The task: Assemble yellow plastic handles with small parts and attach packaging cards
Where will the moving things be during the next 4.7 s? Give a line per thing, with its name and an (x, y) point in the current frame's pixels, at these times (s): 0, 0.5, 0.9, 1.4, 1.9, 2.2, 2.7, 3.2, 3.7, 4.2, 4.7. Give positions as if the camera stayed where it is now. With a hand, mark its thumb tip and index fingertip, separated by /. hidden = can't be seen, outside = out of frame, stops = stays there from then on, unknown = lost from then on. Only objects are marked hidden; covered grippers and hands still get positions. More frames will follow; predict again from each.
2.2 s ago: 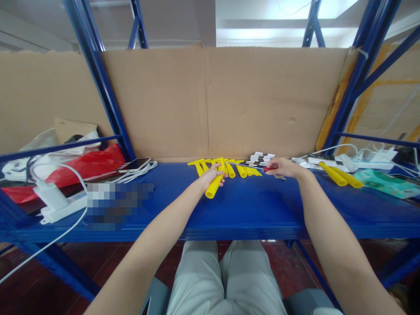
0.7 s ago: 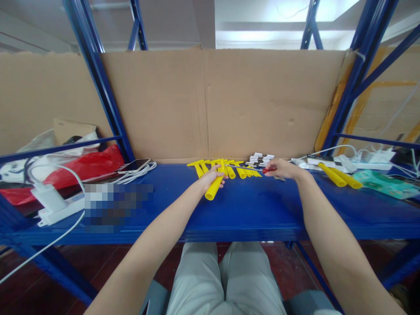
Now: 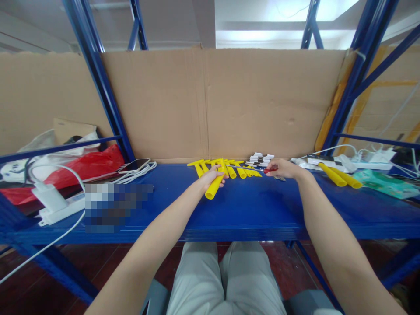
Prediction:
red-handled screwdriver: (266, 170) (265, 170) (266, 169) (266, 170) (265, 171) (265, 171) (265, 171) (263, 165) (259, 165) (261, 161) (261, 157)
right hand: (263, 176)/(267, 172) (262, 175)/(266, 172) (262, 175)/(266, 172) (264, 175)/(266, 174) (260, 177)/(267, 171) (260, 176)/(268, 175) (261, 178)/(269, 171) (262, 169)/(265, 169) (262, 170)/(268, 165) (265, 151)/(274, 156) (267, 153)/(273, 152)

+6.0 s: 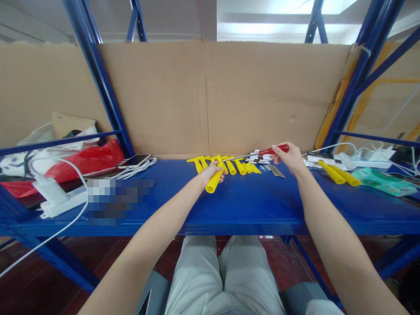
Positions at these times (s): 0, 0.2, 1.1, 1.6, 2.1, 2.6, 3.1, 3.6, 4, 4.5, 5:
right hand: (270, 146)/(275, 149) (269, 149)/(275, 146) (273, 142)/(278, 145) (270, 147)/(276, 144) (273, 141)/(277, 145) (274, 143)/(278, 145) (277, 139)/(277, 146) (276, 142)/(276, 147) (276, 139)/(279, 149) (274, 143)/(277, 150) (277, 148)/(278, 153)

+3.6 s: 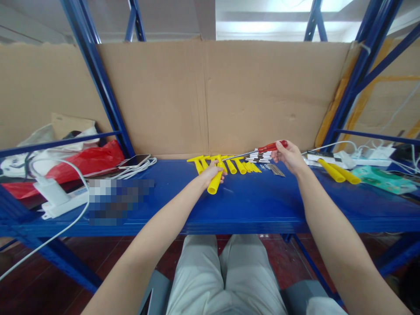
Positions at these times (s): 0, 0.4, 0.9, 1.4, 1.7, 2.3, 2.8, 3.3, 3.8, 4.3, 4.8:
right hand: (276, 141)/(276, 146) (275, 138)/(279, 148) (274, 142)/(277, 149) (276, 147)/(278, 152) (277, 148)/(278, 152) (274, 143)/(278, 151) (276, 138)/(280, 149) (277, 134)/(277, 146) (277, 135)/(280, 148) (281, 133)/(281, 146) (279, 137)/(279, 146)

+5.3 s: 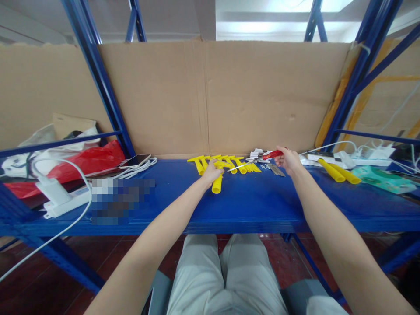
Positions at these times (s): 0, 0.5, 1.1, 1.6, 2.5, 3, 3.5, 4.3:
yellow plastic scraper handle: (218, 178) (220, 178) (220, 180) stops
red-handled screwdriver: (264, 157) (261, 166) (259, 173) stops
black and white packaging card: hidden hidden hidden hidden hidden hidden (263, 152) (270, 141)
left hand: (223, 171)/(217, 160) (224, 171)/(219, 163) (224, 170)/(218, 165) (224, 170)/(219, 165) (224, 171)/(219, 166) (221, 171)/(217, 167) (223, 172)/(218, 169) (221, 171)/(221, 168)
right hand: (276, 147)/(276, 152) (269, 160)/(269, 164) (263, 165)/(267, 172) (263, 168)/(268, 174) (273, 158)/(271, 161) unknown

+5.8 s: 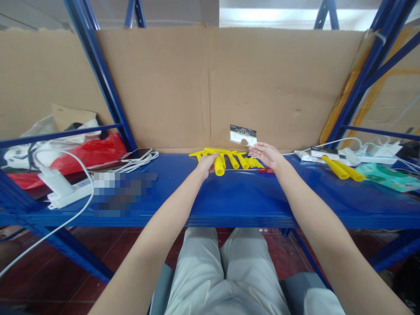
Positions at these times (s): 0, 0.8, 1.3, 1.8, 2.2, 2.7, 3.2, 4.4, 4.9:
yellow plastic scraper handle: (219, 163) (212, 158) (223, 158) (232, 160) (235, 165) (233, 169) stops
black and white packaging card: (243, 136) (228, 154) (224, 153) (225, 151) (225, 150) (224, 151) (227, 149) (232, 147) (228, 148)
left hand: (219, 155)/(219, 155) (213, 151)/(214, 151) (214, 152)/(214, 151) (215, 151)/(216, 152) (220, 154)/(219, 153) (215, 149)/(220, 152) (211, 148)/(215, 149) (241, 171)/(231, 148) (242, 171)/(228, 146)
right hand: (252, 146)/(256, 143) (238, 157)/(241, 155) (236, 157)/(238, 155) (238, 155)/(240, 154) (238, 155)/(238, 153) (237, 155)/(238, 153) (239, 152)/(240, 151) (242, 150)/(246, 150) (240, 150)/(243, 152)

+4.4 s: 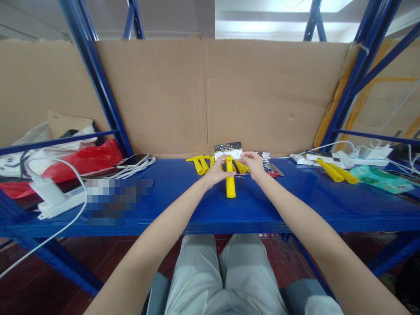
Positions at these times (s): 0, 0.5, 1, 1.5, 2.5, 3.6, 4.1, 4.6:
yellow plastic scraper handle: (230, 175) (230, 176) (233, 177) (238, 178) (255, 167) hidden (334, 170) (343, 171)
black and white packaging card: (228, 151) (225, 153) (224, 154) (225, 155) (249, 140) hidden (322, 152) (323, 154)
left hand: (238, 175)/(228, 153) (238, 175)/(225, 151) (240, 177)/(223, 150) (233, 176)/(226, 151) (225, 170)/(226, 151) (235, 182)/(243, 168) (236, 185)/(247, 171) (237, 182)/(247, 177)
right hand: (239, 154)/(242, 154) (237, 155)/(240, 157) (226, 163)/(232, 156) (230, 168)/(229, 162) (247, 156)/(242, 150) unknown

